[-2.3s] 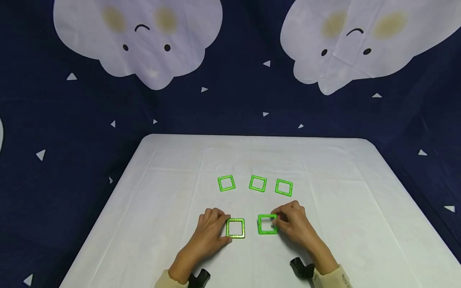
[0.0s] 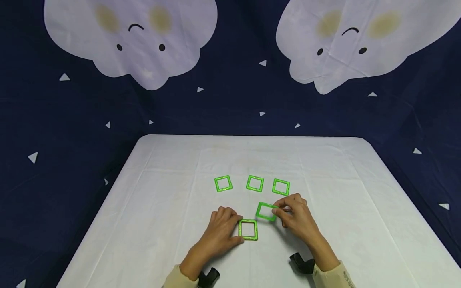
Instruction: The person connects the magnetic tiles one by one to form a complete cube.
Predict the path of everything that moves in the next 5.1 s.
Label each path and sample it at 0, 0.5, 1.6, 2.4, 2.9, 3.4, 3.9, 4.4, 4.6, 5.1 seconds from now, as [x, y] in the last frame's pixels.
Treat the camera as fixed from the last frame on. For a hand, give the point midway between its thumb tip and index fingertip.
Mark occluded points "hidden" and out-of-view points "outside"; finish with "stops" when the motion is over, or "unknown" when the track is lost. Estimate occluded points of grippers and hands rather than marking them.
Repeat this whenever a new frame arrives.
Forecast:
green square magnetic tile: [267, 212] [265, 210] [258, 208] [255, 210] [253, 211] [253, 213] stops
left hand: [244, 230] [246, 231] [245, 230] [243, 230] [244, 231] [244, 231] [243, 231] [241, 223] [242, 218] [243, 211]
right hand: [274, 211] [273, 209] [266, 207] [263, 209] [260, 210] [260, 211] [259, 213] stops

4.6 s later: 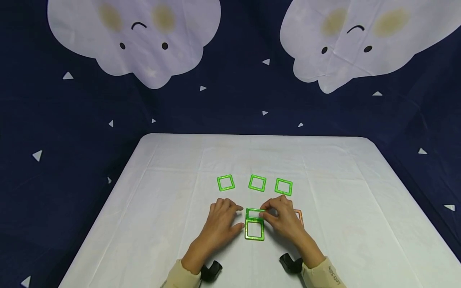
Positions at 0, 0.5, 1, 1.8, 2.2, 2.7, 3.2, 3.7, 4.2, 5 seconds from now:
left hand: [244, 218] [246, 211] [250, 211] [252, 211] [252, 211] [252, 212] [250, 213] [248, 215] [246, 217] [245, 219]
right hand: [261, 214] [261, 215] [261, 215] [261, 215] [263, 214] [273, 210] [281, 206] [287, 197] [289, 189] [289, 185]

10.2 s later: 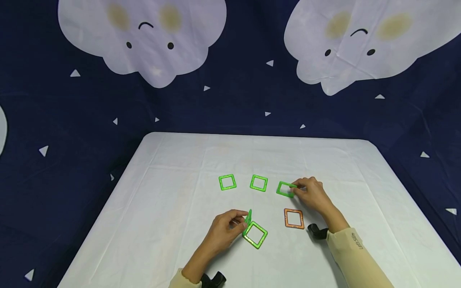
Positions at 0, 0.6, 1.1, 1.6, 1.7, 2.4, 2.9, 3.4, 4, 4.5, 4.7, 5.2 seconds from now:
green square magnetic tile: [286, 190] [285, 189] [279, 196] [275, 202] [274, 204] [268, 213] [266, 216] [263, 219] stops
right hand: [293, 189] [291, 190] [286, 197] [281, 204] [280, 205] [274, 214] [271, 217] [268, 220] [266, 222] stops

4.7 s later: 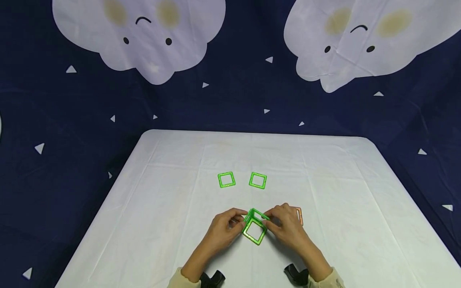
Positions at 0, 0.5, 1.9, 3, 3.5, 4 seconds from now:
green square magnetic tile: [249, 218] [247, 220] [245, 224] [246, 225] [245, 227] [246, 229]
green square magnetic tile: [260, 218] [260, 218] [253, 212] [251, 211] [249, 212] [248, 214]
right hand: [264, 221] [264, 221] [256, 213] [266, 205] [271, 199] [272, 187]

